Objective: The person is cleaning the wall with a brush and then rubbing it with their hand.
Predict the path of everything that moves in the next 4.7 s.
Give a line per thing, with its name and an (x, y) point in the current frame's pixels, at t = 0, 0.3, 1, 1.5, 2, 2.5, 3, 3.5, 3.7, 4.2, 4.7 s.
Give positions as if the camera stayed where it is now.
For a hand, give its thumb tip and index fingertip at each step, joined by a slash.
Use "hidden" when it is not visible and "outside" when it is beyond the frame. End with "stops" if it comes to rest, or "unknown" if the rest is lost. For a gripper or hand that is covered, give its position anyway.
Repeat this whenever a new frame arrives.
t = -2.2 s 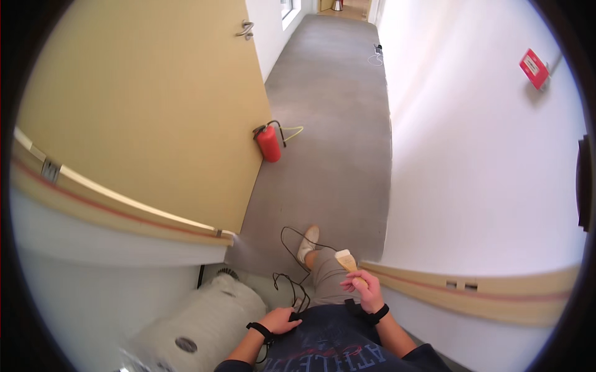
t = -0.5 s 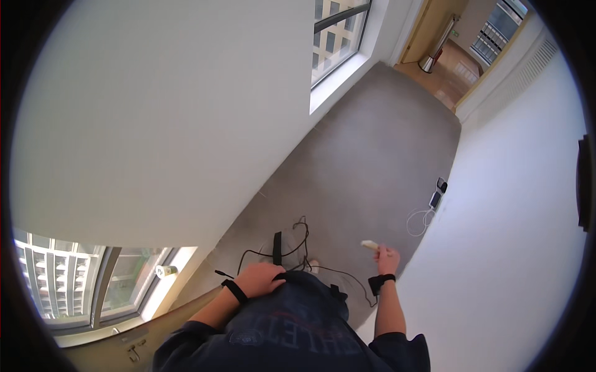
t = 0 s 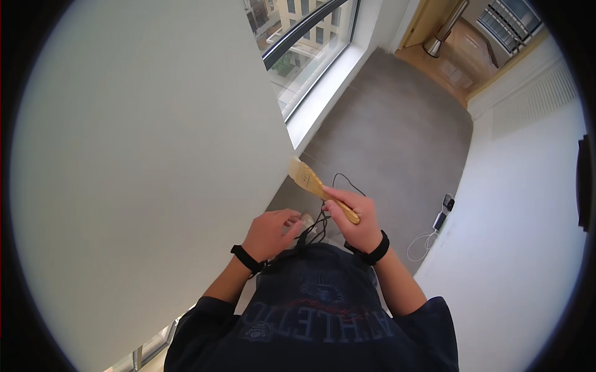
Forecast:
wooden flat brush with white bristles: (318, 188) (316, 85) (279, 35) (330, 93) (307, 78) (276, 144) (250, 114) (179, 167) (255, 200) (160, 277) (172, 315)
left hand: (301, 229)/(299, 221) (287, 185)/(278, 186) (383, 156)/(376, 158) (389, 139)/(386, 141) (310, 75)/(317, 79) (272, 142)/(281, 159) (258, 116)/(267, 128) (192, 173)/(211, 174) (251, 200)/(261, 205) (165, 283)/(178, 277) (174, 319)/(185, 311)
right hand: (331, 204)/(326, 190) (345, 83)/(329, 84) (295, 27)/(285, 34) (337, 88)/(332, 95) (379, 76)/(358, 70) (368, 65)/(358, 66) (361, 104)/(355, 109) (334, 150)/(332, 153) (311, 170)/(311, 172) (264, 227)/(266, 228) (275, 272)/(278, 268)

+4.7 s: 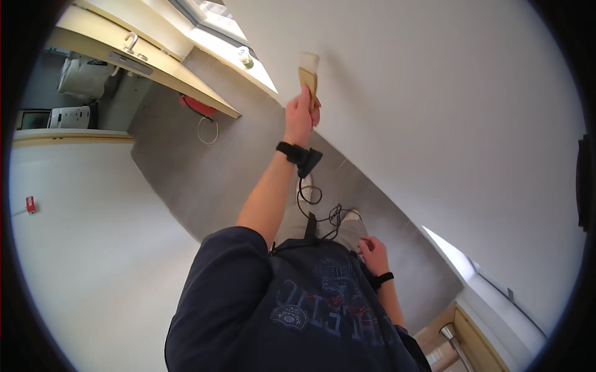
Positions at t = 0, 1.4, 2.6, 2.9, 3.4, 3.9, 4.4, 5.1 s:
wooden flat brush with white bristles: (308, 82) (310, 153) (322, 160) (306, 155) (309, 156) (297, 150) (321, 155) (315, 155)
left hand: (304, 87)/(317, 108) (295, 202)/(298, 194) (295, 201)/(297, 196) (295, 201)/(297, 196) (292, 199)/(298, 193) (295, 204)/(301, 199) (297, 206)/(301, 201) (306, 205)/(305, 201)
right hand: (362, 241)/(362, 239) (308, 154)/(310, 153) (322, 161)/(323, 160) (303, 156)/(304, 156) (310, 159)/(310, 160) (295, 156)/(295, 157) (319, 156)/(320, 155) (320, 158)/(320, 156)

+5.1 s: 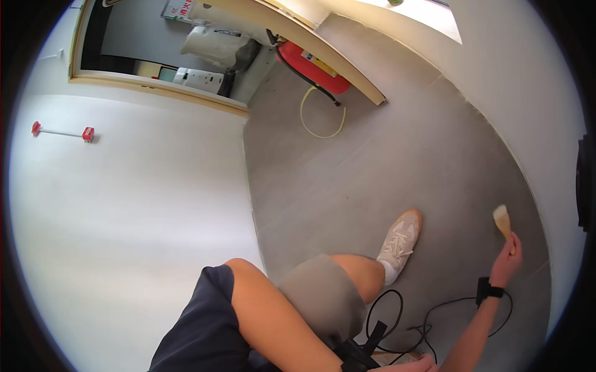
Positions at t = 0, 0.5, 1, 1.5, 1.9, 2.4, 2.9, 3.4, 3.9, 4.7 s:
wooden flat brush with white bristles: (505, 228) (510, 223) (499, 221) (474, 207) (550, 260) hidden hidden hidden hidden hidden
right hand: (511, 239)/(512, 234) (505, 223)/(507, 221) (504, 224)/(502, 222) (483, 212)/(478, 209) unknown

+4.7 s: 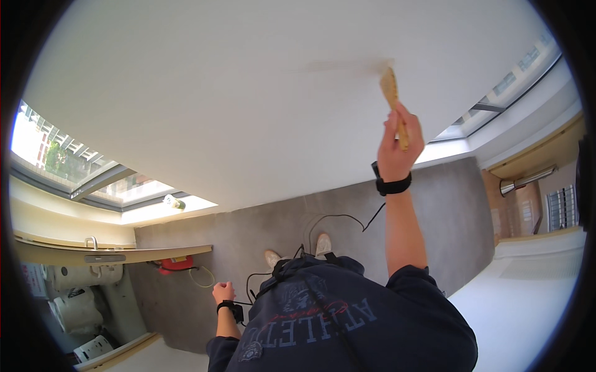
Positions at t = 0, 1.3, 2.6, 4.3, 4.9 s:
wooden flat brush with white bristles: (393, 100) (395, 98) (296, 100) (463, 183) (429, 180)
left hand: (227, 284)/(229, 287) (233, 281)/(234, 286) (236, 285)/(235, 288) (358, 92)/(334, 72) (281, 139)/(317, 102)
right hand: (392, 113)/(395, 104) (398, 111)/(400, 103) (305, 126)/(305, 109) (467, 192)/(465, 186) (435, 190)/(434, 182)

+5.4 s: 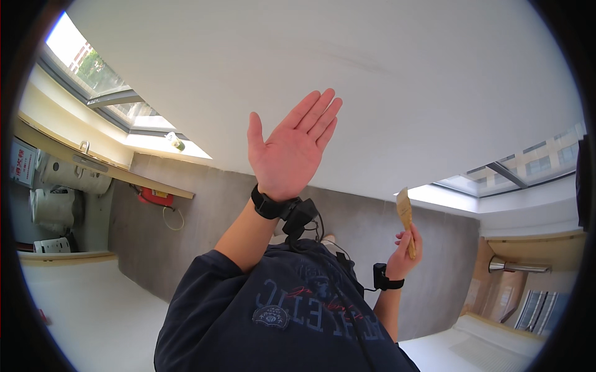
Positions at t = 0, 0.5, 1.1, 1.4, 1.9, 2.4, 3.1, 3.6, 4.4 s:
wooden flat brush with white bristles: (407, 220) (412, 233) (411, 250) (428, 230) (407, 206) (404, 217) (385, 223) (391, 235) (395, 243)
left hand: (251, 110)/(318, 92) (322, 61)/(274, 43) (379, 93)/(348, 61) (380, 162)/(381, 129) (184, 150)/(218, 121) (210, 114)/(219, 94) (262, 40)/(216, 37) (267, 57)/(222, 44) (296, 44)/(239, 41)
right hand: (408, 233)/(410, 224) (412, 244)/(414, 235) (411, 262)/(413, 255) (428, 242)/(431, 232) (414, 217)/(414, 206) (410, 229)/(410, 218) (394, 234)/(391, 224) (397, 245)/(396, 236) (400, 253)/(400, 245)

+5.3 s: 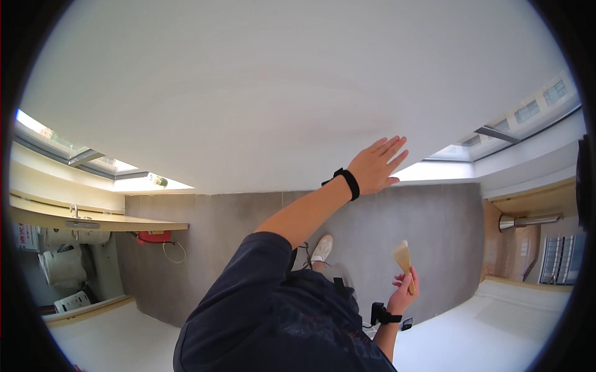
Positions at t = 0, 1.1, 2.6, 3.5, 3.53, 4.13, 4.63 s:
wooden flat brush with white bristles: (406, 265) (402, 263) (385, 237) (394, 264) (394, 264) (393, 262) (391, 258)
left hand: (398, 170)/(399, 136) (362, 135)/(343, 107) (253, 124)/(216, 101) (345, 110)/(314, 81) (372, 129)/(356, 89) (366, 156)/(366, 121) (275, 129)/(348, 114)
right hand: (409, 275)/(409, 267) (405, 270)/(406, 263) (391, 245)/(391, 237) (397, 268)/(397, 261) stops

